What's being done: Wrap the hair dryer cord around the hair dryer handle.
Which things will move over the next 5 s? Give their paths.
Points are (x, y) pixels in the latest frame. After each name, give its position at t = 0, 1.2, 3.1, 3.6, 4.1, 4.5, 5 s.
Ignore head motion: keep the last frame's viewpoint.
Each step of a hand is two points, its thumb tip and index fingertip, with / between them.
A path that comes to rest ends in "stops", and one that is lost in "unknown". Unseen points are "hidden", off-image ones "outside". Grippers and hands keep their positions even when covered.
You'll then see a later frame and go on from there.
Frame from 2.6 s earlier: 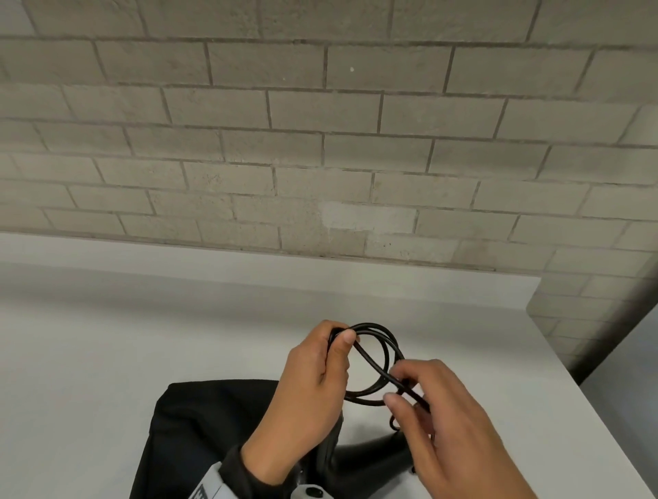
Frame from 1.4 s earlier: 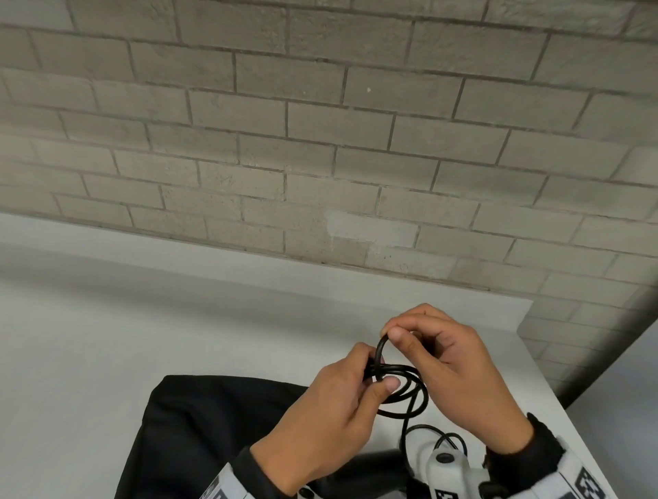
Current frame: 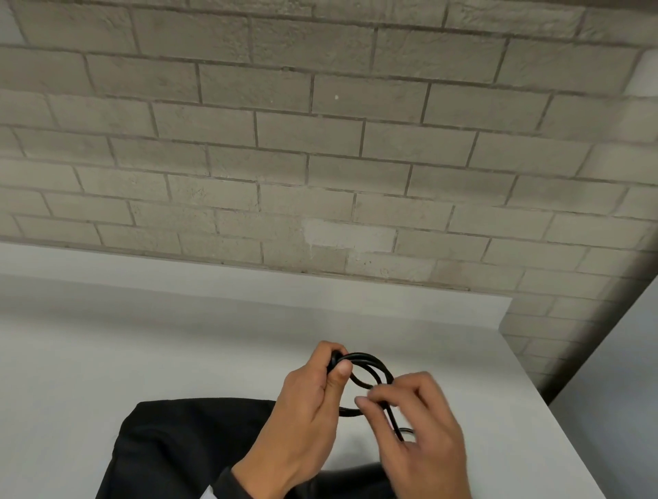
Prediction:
black hair dryer with cord: (344, 484) hidden (300, 443) (304, 430) (311, 446) stops

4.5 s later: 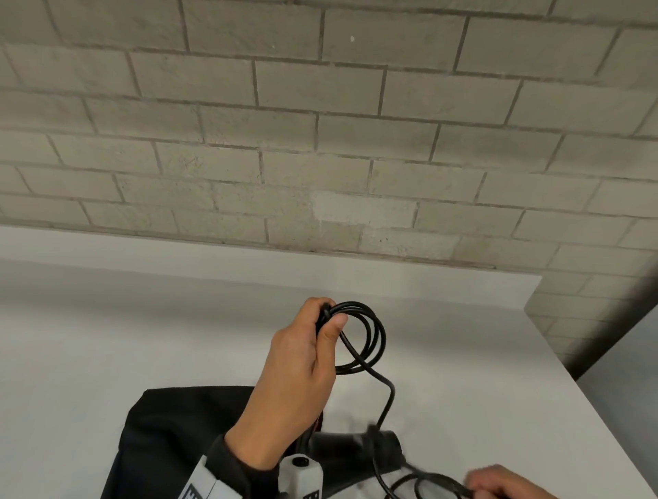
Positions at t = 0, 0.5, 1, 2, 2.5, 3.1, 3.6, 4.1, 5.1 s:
black hair dryer with cord: (337, 456) (339, 462) (341, 475) (340, 480) (342, 475) (345, 463) (347, 462) (343, 464) hidden
left hand: (342, 317)/(348, 316) (353, 323)/(358, 329) (367, 336)/(368, 342) (379, 357)/(371, 365) (373, 355)/(373, 326) (368, 338)/(372, 338) (366, 338)/(366, 335) (368, 331)/(366, 330) unknown
right hand: outside (366, 430)/(375, 389) (399, 354)/(394, 350) (377, 323)/(378, 327) (377, 368)/(375, 351) (366, 376)/(369, 358) (351, 411)/(367, 406) (386, 441)/(384, 438) unknown

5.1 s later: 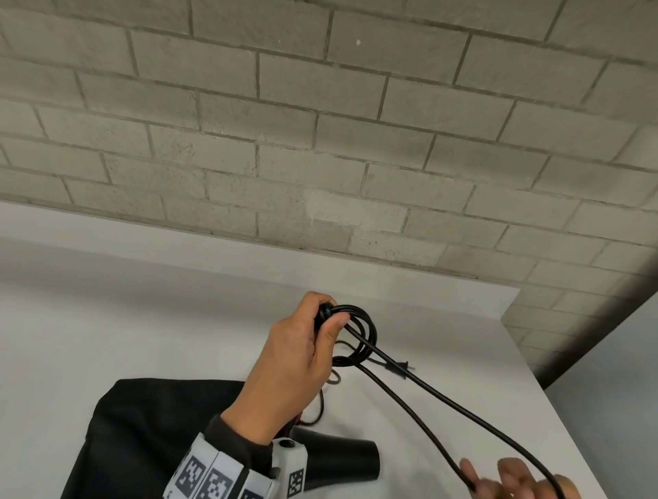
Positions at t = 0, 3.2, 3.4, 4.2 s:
black hair dryer with cord: hidden (319, 469) (319, 473) (317, 495)

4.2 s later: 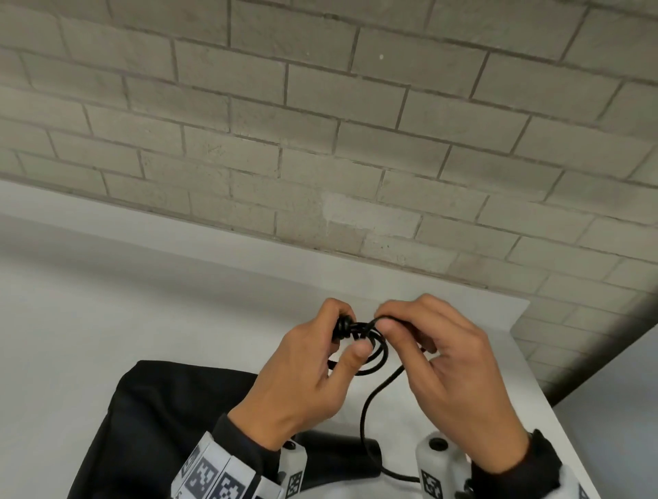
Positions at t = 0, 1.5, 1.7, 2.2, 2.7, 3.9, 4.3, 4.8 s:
left hand: (372, 343)/(359, 329) (364, 336)/(367, 312) (364, 331)/(369, 324) (358, 324)/(360, 319) (357, 322)/(359, 320) unknown
right hand: (381, 326)/(373, 323) (361, 356)/(349, 351) (362, 353)/(344, 341) (337, 368)/(343, 332) (335, 408)/(359, 402) unknown

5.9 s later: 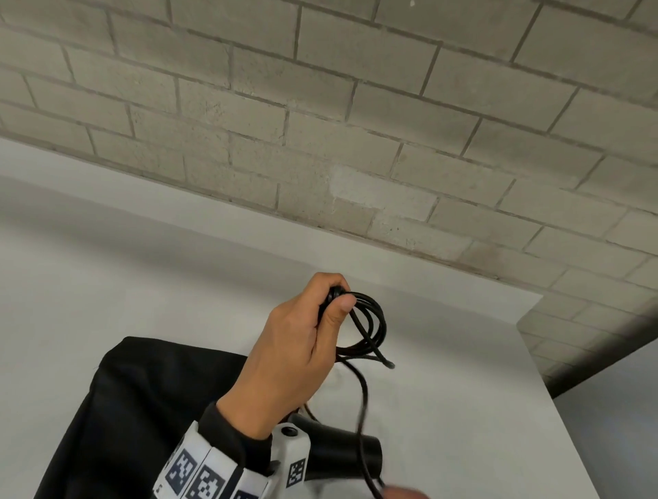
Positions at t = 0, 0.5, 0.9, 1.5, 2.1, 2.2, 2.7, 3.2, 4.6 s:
black hair dryer with cord: hidden hidden (315, 451) (319, 451) (310, 459) (314, 466) (321, 473) (320, 466) (323, 453)

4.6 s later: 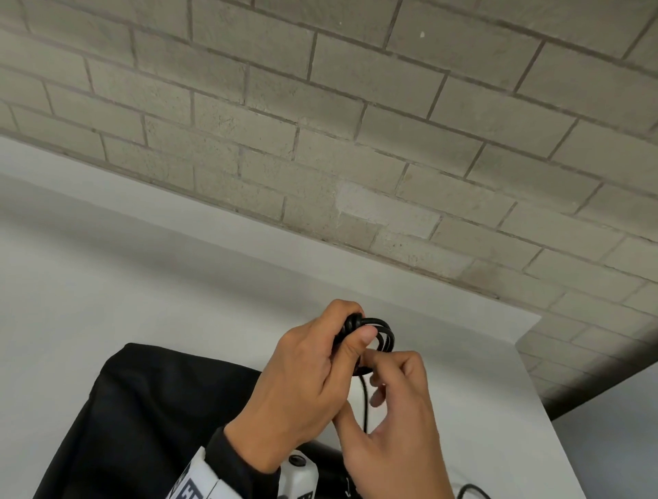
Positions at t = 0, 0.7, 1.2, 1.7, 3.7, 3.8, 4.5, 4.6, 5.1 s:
black hair dryer with cord: (329, 468) (334, 474) hidden hidden hidden hidden (317, 464) (316, 465) (358, 370)
right hand: (329, 405)/(336, 374) (368, 437)/(393, 469) unknown

